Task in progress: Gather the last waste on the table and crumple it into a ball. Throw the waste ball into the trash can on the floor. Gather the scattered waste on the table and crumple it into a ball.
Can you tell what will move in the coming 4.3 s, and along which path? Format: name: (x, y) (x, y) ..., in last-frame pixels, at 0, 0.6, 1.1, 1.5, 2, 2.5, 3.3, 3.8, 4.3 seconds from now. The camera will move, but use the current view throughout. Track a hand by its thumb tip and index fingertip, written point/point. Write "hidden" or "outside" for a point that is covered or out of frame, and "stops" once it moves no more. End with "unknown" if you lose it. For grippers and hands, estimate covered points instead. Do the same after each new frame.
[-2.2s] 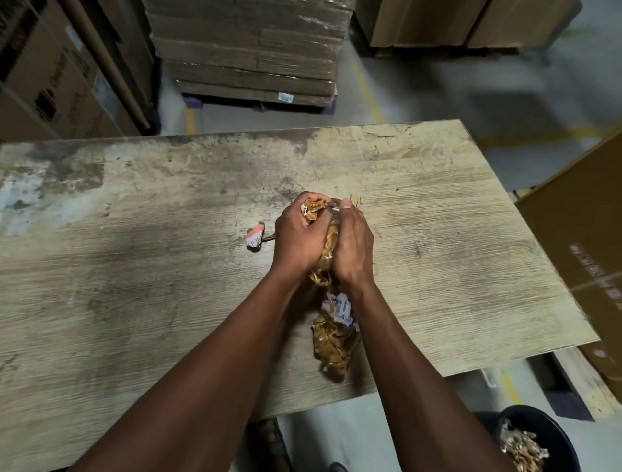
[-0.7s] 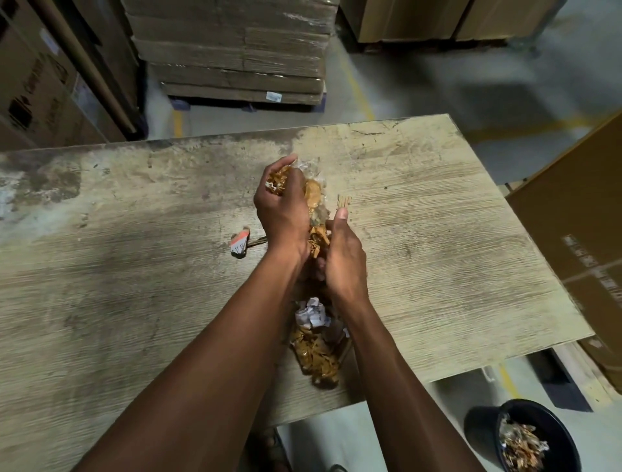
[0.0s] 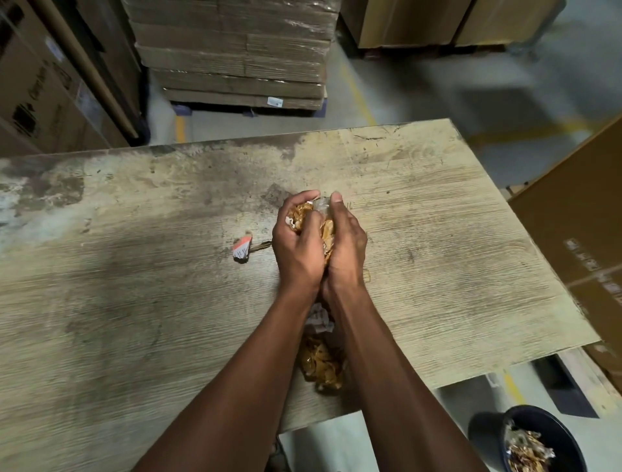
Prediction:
crumpled brown tape and plastic wad: (317, 226) (322, 228) (361, 213) (460, 234) outside outside (572, 465) (549, 453) (538, 440)
left hand: (318, 212)/(322, 199) (313, 207)/(322, 196) (349, 192)/(365, 177) (456, 216)/(477, 201) outside outside (584, 458)/(586, 449) (540, 447)/(553, 433) (565, 433)/(579, 431)
right hand: (331, 198)/(321, 211) (326, 199)/(323, 203) (360, 199)/(365, 187) (474, 217)/(477, 205) outside outside (594, 467)/(587, 462) outside/(569, 471) (591, 469)/(591, 448)

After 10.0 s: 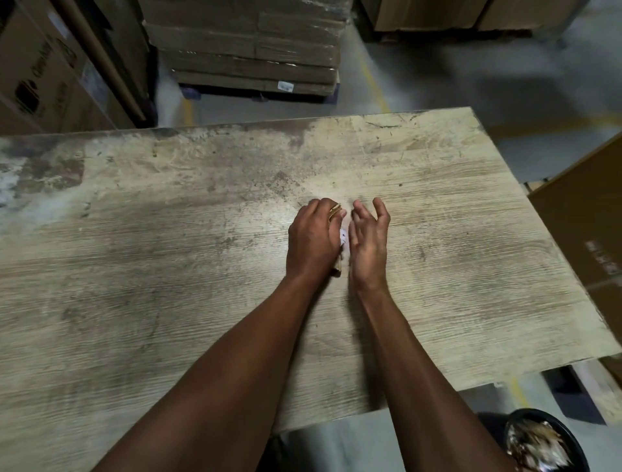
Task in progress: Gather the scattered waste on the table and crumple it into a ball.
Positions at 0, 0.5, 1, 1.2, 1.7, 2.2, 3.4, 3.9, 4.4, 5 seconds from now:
bunch of paper and cardboard scraps: (336, 232) (316, 224) (301, 212) (300, 214) (301, 214) (302, 215) (293, 222) (279, 219) (254, 221) (257, 223)
left hand: (337, 210)/(332, 215) (300, 196)/(312, 207) (311, 197)/(298, 204) (312, 201)/(302, 210) (306, 199)/(303, 213) (291, 199)/(307, 205) (284, 201)/(295, 203) (271, 204)/(273, 202) (253, 199)/(253, 203) (260, 205)/(264, 206)
right hand: (363, 216)/(370, 201) (320, 238)/(315, 209) (315, 236)/(318, 197) (320, 233)/(337, 194) (311, 222)/(311, 212) (309, 217)/(304, 204) (333, 228)/(324, 225) (283, 229)/(280, 206) (294, 258)/(307, 246) (276, 239)/(273, 241)

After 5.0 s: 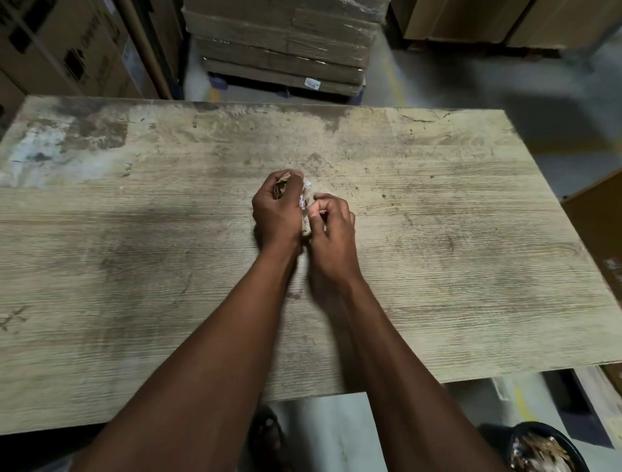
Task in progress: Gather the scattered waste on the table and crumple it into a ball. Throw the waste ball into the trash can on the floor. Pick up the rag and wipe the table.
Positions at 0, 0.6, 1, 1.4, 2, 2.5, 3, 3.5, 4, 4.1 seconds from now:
bunch of paper and cardboard scraps: (294, 195) (340, 201) (431, 214) (557, 272) outside outside outside outside stops
left hand: (298, 178)/(302, 179) (339, 186)/(348, 190) (416, 191)/(428, 205) (500, 249)/(518, 243) outside outside outside outside outside (572, 469)/outside
right hand: (311, 212)/(306, 216) (345, 197)/(333, 178) (433, 203)/(427, 187) (520, 251)/(509, 231) outside outside outside outside outside outside

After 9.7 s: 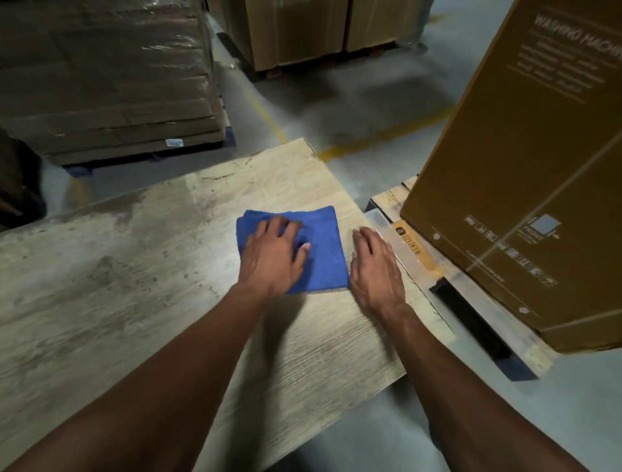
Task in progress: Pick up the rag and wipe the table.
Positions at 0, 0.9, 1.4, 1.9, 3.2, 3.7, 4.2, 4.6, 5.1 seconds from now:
blue rag: (294, 249) (264, 209) (276, 214) (283, 174) (299, 200) (293, 163) (298, 186) (311, 196) (313, 191)
left hand: (306, 243)/(297, 227) (302, 195)/(287, 184) (314, 210)/(312, 186) (312, 175)/(318, 157) (323, 195)/(313, 170) (327, 157)/(309, 138) (330, 186)/(312, 159) (341, 200)/(326, 169) (357, 194)/(343, 168)
right hand: (356, 254)/(359, 230) (343, 231)/(347, 204) (340, 228)/(345, 206) (335, 232)/(349, 213) (328, 239)/(351, 217) (327, 237)/(352, 215) (329, 238)/(357, 219) (337, 241)/(361, 223) (340, 241)/(367, 222)

